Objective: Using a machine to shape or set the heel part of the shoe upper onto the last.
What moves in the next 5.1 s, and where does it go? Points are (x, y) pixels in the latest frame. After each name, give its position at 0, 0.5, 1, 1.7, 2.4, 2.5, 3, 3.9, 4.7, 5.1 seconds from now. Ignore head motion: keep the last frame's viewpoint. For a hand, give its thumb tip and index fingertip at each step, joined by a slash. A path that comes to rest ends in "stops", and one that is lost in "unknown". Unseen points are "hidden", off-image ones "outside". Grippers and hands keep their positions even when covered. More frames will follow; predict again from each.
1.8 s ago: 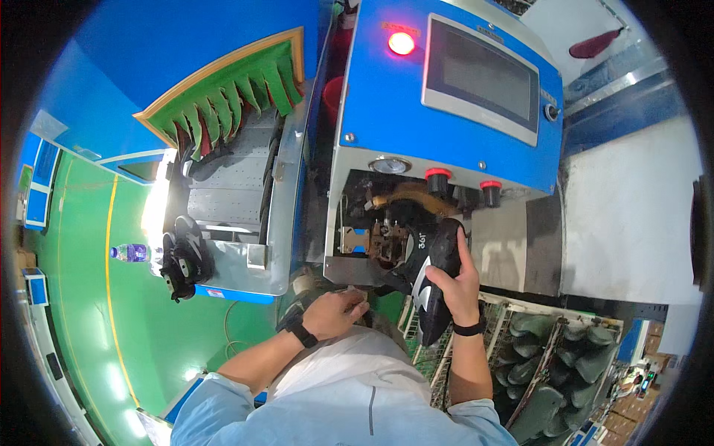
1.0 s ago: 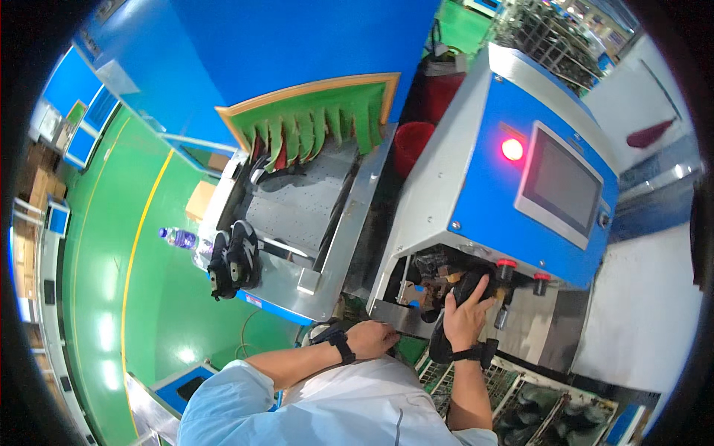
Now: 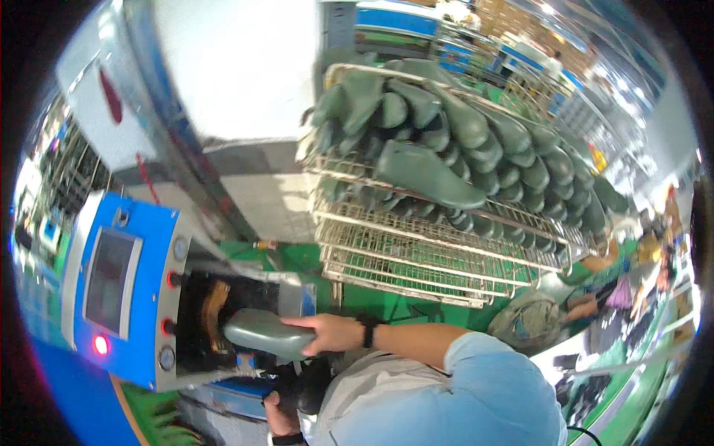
black sneaker with white stripes: (306, 387) (327, 345) (341, 332) outside stops
black sneaker with white stripes: outside outside outside outside outside outside (244, 443) (270, 314) (246, 338) (258, 341)
green shoe last: (269, 333) (484, 238) hidden hidden hidden hidden hidden hidden hidden hidden
green shoe last: hidden hidden hidden hidden hidden hidden (238, 425) (259, 314) (249, 319) (244, 322)
left hand: (273, 390)/(286, 373) (315, 345)/(320, 347) (321, 362)/(313, 353) outside (228, 432)/(236, 440) (225, 427)/(234, 433) (301, 413)/(318, 395) (303, 347)/(318, 361) (278, 356)/(286, 353) (284, 346)/(297, 340)
right hand: (309, 352)/(289, 318) (472, 252)/(495, 237) (464, 232)/(471, 222) (198, 330)/(174, 327) (141, 354)/(113, 348) (141, 354)/(114, 348) (247, 409)/(238, 405) (271, 289)/(254, 279) (245, 318)/(214, 297) (290, 325)/(266, 294)

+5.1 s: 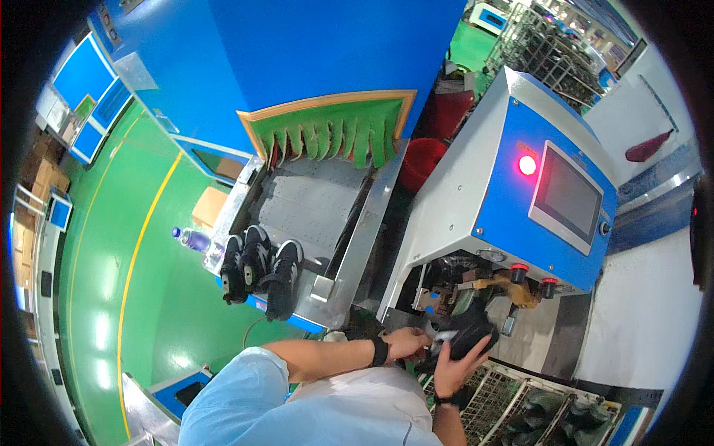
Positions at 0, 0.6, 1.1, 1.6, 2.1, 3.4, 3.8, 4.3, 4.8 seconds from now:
black sneaker with white stripes: (282, 280) (282, 280) (282, 280) (282, 280) (282, 280) outside hidden hidden hidden
black sneaker with white stripes: (461, 333) (400, 367) (427, 400) (435, 423) (387, 351) outside hidden hidden hidden
green shoe last: (464, 301) (450, 316) outside outside hidden hidden hidden hidden hidden
left hand: (435, 340)/(431, 347) (388, 333)/(392, 334) (418, 371)/(421, 360) (445, 395)/(441, 388) (332, 349)/(332, 331) outside (297, 345)/(295, 342) (376, 336)/(376, 334) outside
right hand: (449, 346)/(488, 338) (441, 331)/(450, 315) outside outside outside (403, 322)/(404, 310) (484, 243)/(491, 218) (470, 237)/(494, 196) (672, 261)/(647, 248)

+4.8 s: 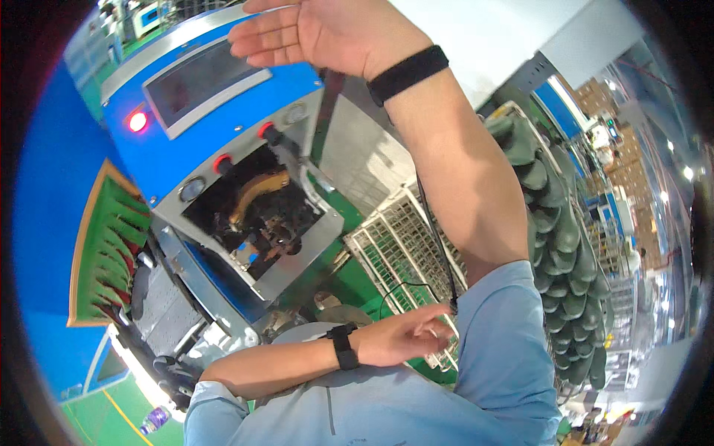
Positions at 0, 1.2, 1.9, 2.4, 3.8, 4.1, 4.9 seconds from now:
left hand: (441, 346)/(452, 308) (530, 341)/(535, 335) (531, 270)/(541, 262) (501, 248)/(501, 235) (464, 195)/(448, 193) (339, 270)/(341, 269) (194, 307)/(199, 308)

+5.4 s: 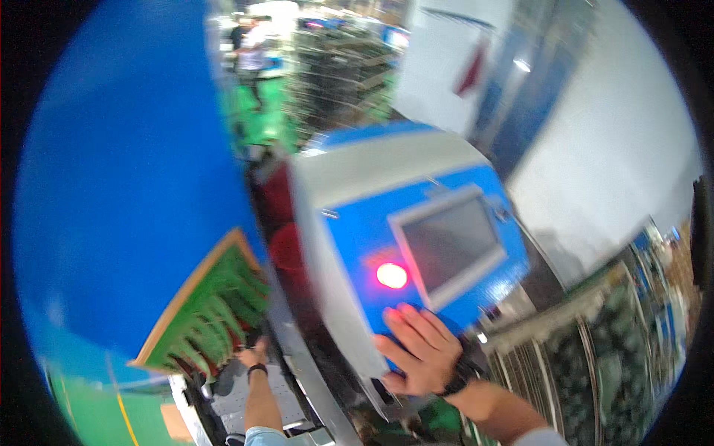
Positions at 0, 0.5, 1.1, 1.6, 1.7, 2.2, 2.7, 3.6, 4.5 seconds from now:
black sneaker with white stripes: (253, 338) (279, 377) (476, 440) (508, 413) (500, 412) (487, 377) (452, 375) (473, 439) (454, 436)
green shoe last: hidden hidden (405, 407) hidden hidden hidden hidden (446, 377) (510, 366)
left hand: (263, 341)/(234, 347) (245, 374)/(255, 371) (461, 431)/(419, 414) (472, 416)/(459, 420) (473, 419)/(464, 424) (442, 421)/(435, 423) (402, 421)/(406, 423) (446, 417)/(459, 434) (446, 443)/(430, 437)
right hand: (388, 370)/(383, 333) (378, 365)/(386, 328) (464, 418)/(450, 371) (493, 413)/(490, 378) (493, 409)/(483, 377) (477, 368)/(477, 333) (438, 357)/(446, 321) (479, 445)/(480, 418) (518, 369)/(527, 368)

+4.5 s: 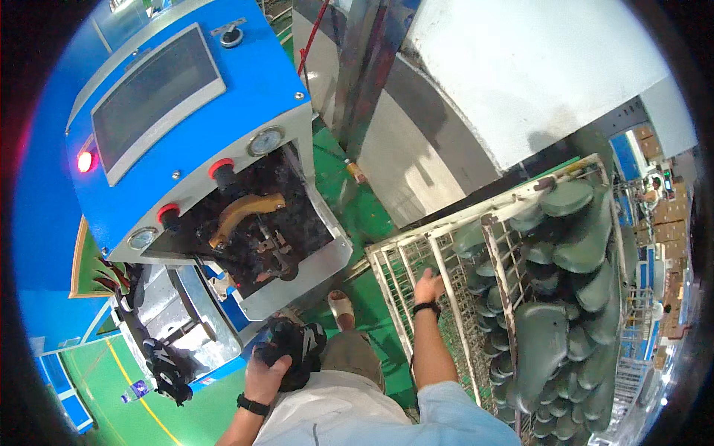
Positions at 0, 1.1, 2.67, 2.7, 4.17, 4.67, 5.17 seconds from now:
black sneaker with white stripes: (292, 350) (192, 345) stops
black sneaker with white stripes: (129, 299) (129, 299) (148, 314) (153, 329) (277, 272) (274, 264) (279, 346)
green shoe last: hidden hidden (146, 281) (148, 289) hidden hidden (288, 259)
left hand: (292, 357)/(281, 345) (159, 328)/(162, 334) (183, 335)/(187, 311) (187, 346)/(194, 320) (276, 304)/(284, 309) (274, 299)/(284, 303) (282, 310)/(316, 328)
right hand: (438, 269)/(455, 270) (139, 221)/(124, 187) (170, 307)/(146, 277) (175, 318)/(160, 282) (278, 264)/(269, 218) (275, 241)/(273, 198) (324, 372)/(300, 349)

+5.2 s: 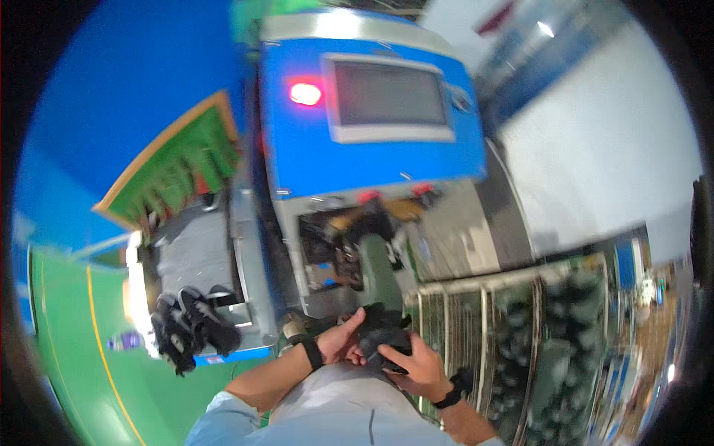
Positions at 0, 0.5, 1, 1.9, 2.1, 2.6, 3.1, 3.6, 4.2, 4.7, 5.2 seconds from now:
black sneaker with white stripes: (209, 320) (209, 320) (209, 320) (229, 299) (239, 315) outside outside outside outside hidden hidden
black sneaker with white stripes: (385, 339) (349, 347) (400, 336) (202, 323) (208, 338) outside outside outside outside hidden hidden
green shoe last: (378, 271) (373, 293) (483, 347) hidden hidden hidden hidden hidden hidden hidden hidden
left hand: (360, 313)/(380, 336) (328, 330)/(330, 329) (370, 335)/(365, 329) (247, 339)/(238, 340) (249, 352)/(241, 353) outside outside (286, 360)/(291, 356) (301, 367)/(298, 366) (306, 360)/(304, 359) (301, 356)/(301, 361)
right hand: (389, 373)/(383, 348) (383, 322)/(393, 292) (467, 339)/(474, 346) (399, 300)/(400, 294) (373, 293)/(376, 285) (348, 304)/(344, 294) (333, 291)/(329, 279) (363, 278)/(356, 263) (363, 306)/(355, 292) (366, 328)/(360, 321) (382, 331)/(392, 329)

